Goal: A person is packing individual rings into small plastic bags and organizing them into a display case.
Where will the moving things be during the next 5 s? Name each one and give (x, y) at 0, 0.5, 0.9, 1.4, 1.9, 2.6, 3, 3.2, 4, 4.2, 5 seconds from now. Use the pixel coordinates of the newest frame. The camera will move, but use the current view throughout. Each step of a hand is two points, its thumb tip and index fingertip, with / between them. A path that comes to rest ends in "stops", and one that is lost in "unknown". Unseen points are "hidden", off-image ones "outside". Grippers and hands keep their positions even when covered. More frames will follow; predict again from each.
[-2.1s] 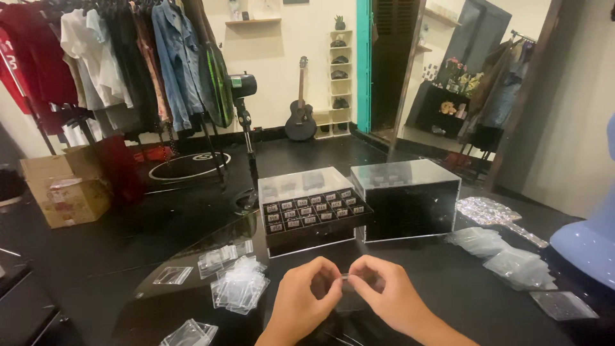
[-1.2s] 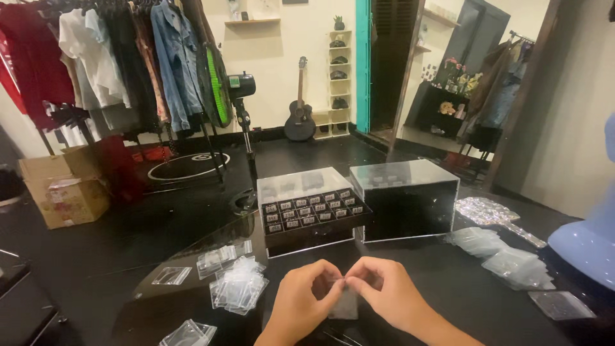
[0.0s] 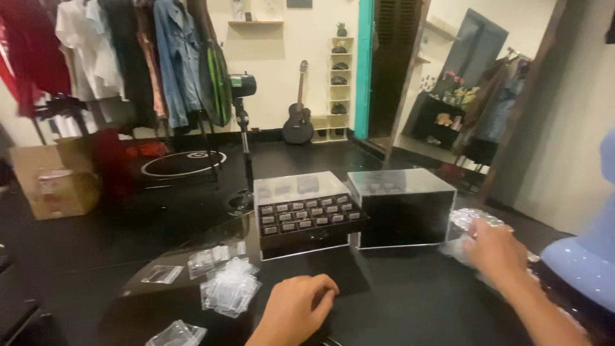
small clear zip bag: hidden hidden hidden (219, 272) (282, 269) (342, 301) (339, 311) (338, 307) (339, 296) stops
left hand: (330, 296)/(334, 296) (241, 290)/(231, 268) (230, 280)/(224, 270) (218, 269)/(224, 271) (277, 258)/(285, 249) (337, 290)/(336, 297) (340, 300)/(337, 295) (326, 300)/(336, 294) (351, 312)/(344, 280) (353, 312)/(344, 278) (343, 309)/(344, 268)
right hand: (468, 242)/(473, 235) (421, 236)/(423, 243) (410, 248)/(413, 255) (407, 251)/(407, 257) (370, 260)/(369, 270) (349, 293)/(350, 305) (345, 302)/(346, 309) (345, 301)/(348, 310) (348, 293)/(356, 303) (350, 295)/(357, 304) (349, 289)/(360, 301)

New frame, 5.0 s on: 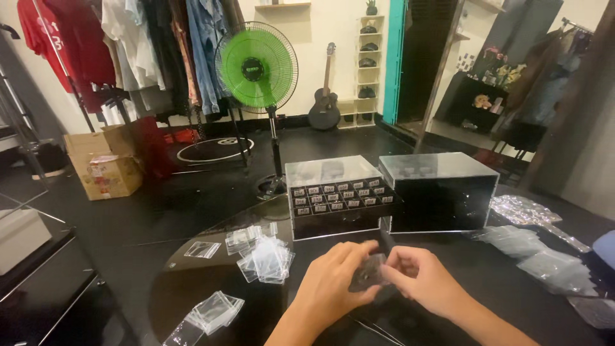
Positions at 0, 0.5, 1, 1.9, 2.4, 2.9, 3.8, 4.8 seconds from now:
small clear zip bag: (368, 272) (365, 274) (360, 269) (359, 272) (358, 272) stops
left hand: (375, 287)/(376, 247) (373, 279)/(375, 257) (368, 276)/(364, 258) (367, 280)/(362, 262) (365, 279)/(361, 262) (364, 280)/(360, 262) (364, 279)/(359, 264) (365, 276)/(358, 257)
right hand: (381, 269)/(392, 280) (377, 268)/(383, 279) (373, 201)/(373, 204) (360, 204)/(358, 209) (357, 205)/(357, 209) (357, 204)/(357, 210) (358, 204)/(357, 209) (367, 246)/(373, 249)

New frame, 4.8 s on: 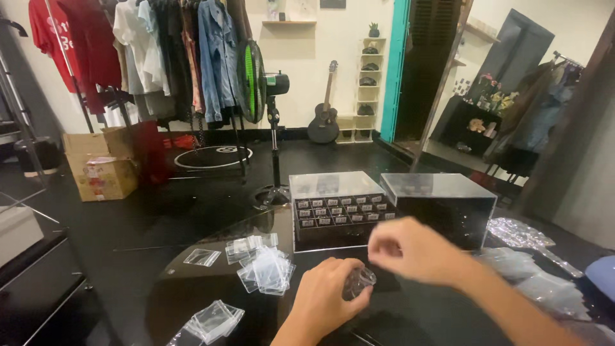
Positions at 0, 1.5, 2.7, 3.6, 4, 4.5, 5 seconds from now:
small clear zip bag: (358, 282) (374, 303) (371, 302) (374, 299) (372, 291) (370, 297) (372, 305)
left hand: (368, 291)/(362, 271) (368, 288)/(364, 287) (365, 291)/(367, 289) (369, 277)/(373, 282) (364, 270)/(365, 277) (366, 279)/(370, 284) (371, 289)/(369, 298)
right hand: (371, 260)/(377, 263) (373, 285)/(373, 290) (377, 288)/(376, 291) (381, 281)/(378, 288) (384, 279)/(382, 287) (383, 282)/(381, 290) (378, 289)/(380, 295)

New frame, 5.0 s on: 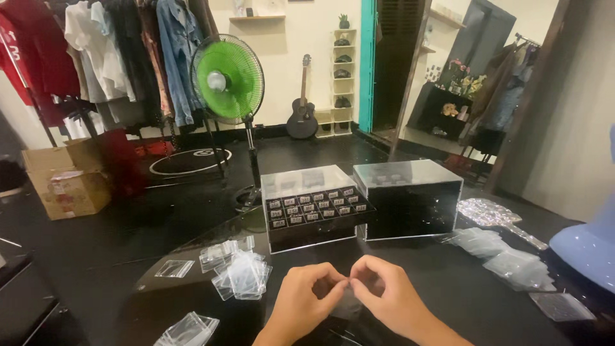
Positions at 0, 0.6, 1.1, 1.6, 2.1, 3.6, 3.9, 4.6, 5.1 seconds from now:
small clear zip bag: (348, 299) (391, 245) (468, 238) hidden hidden hidden hidden hidden hidden
small clear zip bag: hidden hidden hidden hidden hidden (352, 306) (347, 307) (339, 283) (336, 282)
left hand: (345, 284)/(343, 292) (340, 277)/(342, 263) (337, 289)/(343, 281) (280, 268)/(268, 288) (236, 264)/(237, 259) (345, 295)/(347, 295) (346, 288)/(344, 289) (347, 280)/(345, 270) (346, 290)/(342, 267)
right hand: (353, 283)/(355, 288) (401, 227)/(398, 234) (486, 227)/(496, 237) (429, 230)/(435, 242) (394, 261)/(400, 269) (363, 299)/(361, 305) (349, 287)/(363, 299) (354, 274)/(361, 281) (330, 213)/(329, 217)

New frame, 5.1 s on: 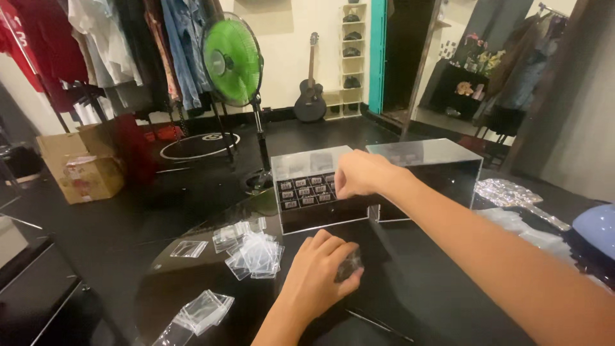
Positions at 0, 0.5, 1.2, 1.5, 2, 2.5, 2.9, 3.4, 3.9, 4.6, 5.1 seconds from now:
small clear zip bag: (350, 264) (347, 264) (350, 257) (349, 266) (350, 266) (363, 284) (363, 286) (362, 285) (361, 278) (361, 276) (357, 273)
tiny ring: hidden hidden (361, 229) (358, 261) hidden hidden hidden hidden hidden hidden hidden
left hand: (360, 272)/(356, 249) (360, 272)/(352, 251) (364, 267)/(352, 246) (368, 275)/(356, 256) (371, 284)/(356, 258) (355, 271)/(350, 278) (356, 270)/(347, 276) (358, 267)/(354, 272) (352, 262)/(350, 266) (353, 261)/(353, 261) (346, 258)/(346, 261)
right hand: (343, 195)/(342, 199) (345, 196)/(346, 197) (360, 225)/(364, 234) (361, 262)/(360, 266) (363, 262)/(358, 261) (364, 266)/(365, 273) (361, 263)/(366, 274) (361, 263)/(364, 271) (366, 261)/(368, 269) stops

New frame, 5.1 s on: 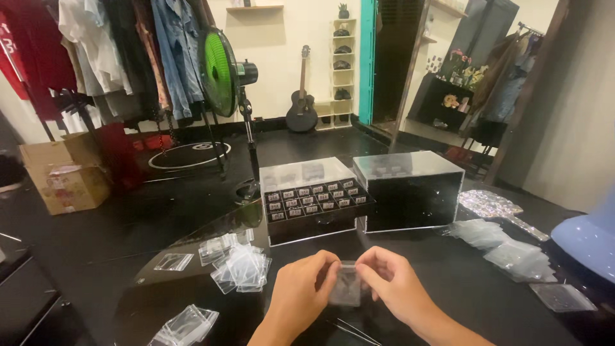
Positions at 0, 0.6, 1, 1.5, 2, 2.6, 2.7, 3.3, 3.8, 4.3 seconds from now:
small clear zip bag: (346, 284) (348, 291) (348, 294) (350, 299) (346, 288) (347, 269) (349, 265) (466, 229) hidden hidden
left hand: (335, 268)/(335, 271) (337, 278)/(338, 280) (340, 278)/(343, 283) (345, 279)/(344, 282) (341, 272)/(341, 275) (347, 284)/(348, 262) (350, 281)/(350, 261) (338, 288)/(344, 279) (266, 245)/(271, 258) (242, 266)/(237, 252)
right hand: (356, 267)/(357, 275) (353, 274)/(352, 280) (352, 275)/(351, 284) (351, 276)/(351, 282) (353, 271)/(354, 281) (359, 262)/(362, 272) (363, 261)/(363, 266) (480, 218)/(473, 223) (428, 225)/(429, 236) (382, 268)/(388, 277)

